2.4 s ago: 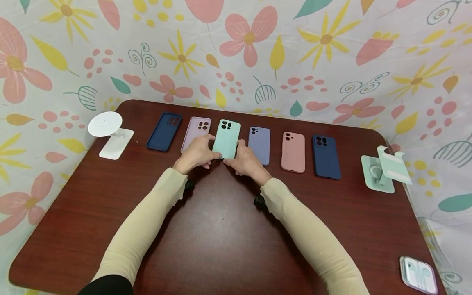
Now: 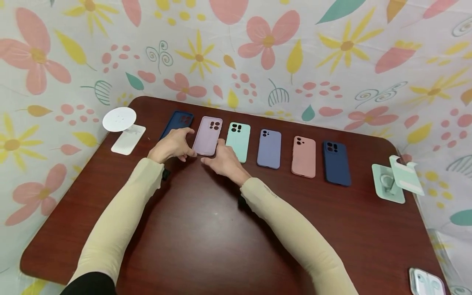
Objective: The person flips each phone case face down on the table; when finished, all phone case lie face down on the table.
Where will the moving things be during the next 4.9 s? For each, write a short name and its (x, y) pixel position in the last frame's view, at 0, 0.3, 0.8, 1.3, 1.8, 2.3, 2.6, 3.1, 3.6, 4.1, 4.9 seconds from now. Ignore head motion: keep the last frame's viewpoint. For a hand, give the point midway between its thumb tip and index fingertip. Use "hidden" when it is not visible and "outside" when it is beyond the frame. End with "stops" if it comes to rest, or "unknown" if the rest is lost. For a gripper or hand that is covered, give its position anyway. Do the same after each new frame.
left hand: (203, 143) (202, 143) (204, 143) (204, 146) (209, 144) (210, 146) (211, 145) (213, 145) (210, 137) (204, 131) (203, 144)

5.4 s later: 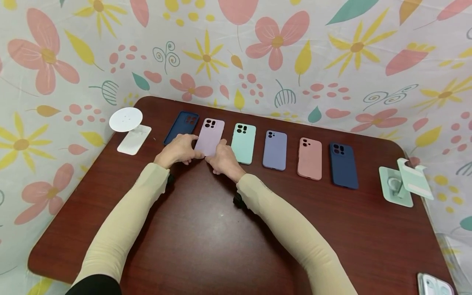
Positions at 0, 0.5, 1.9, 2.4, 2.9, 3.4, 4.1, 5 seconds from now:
dark blue phone case: (181, 129) (181, 129) (177, 129) (178, 129) (178, 127) (179, 127) (173, 125) (170, 128)
left hand: (208, 146) (204, 145) (179, 139) (181, 137) (182, 138) (185, 141) (180, 129) (172, 137)
right hand: (224, 149) (220, 150) (192, 142) (192, 142) (189, 141) (190, 138) (187, 141) (187, 142)

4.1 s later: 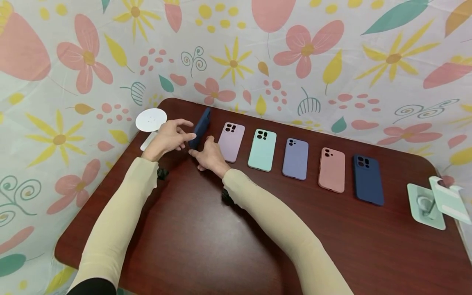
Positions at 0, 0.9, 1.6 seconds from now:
left hand: (202, 131) (194, 139) (196, 142)

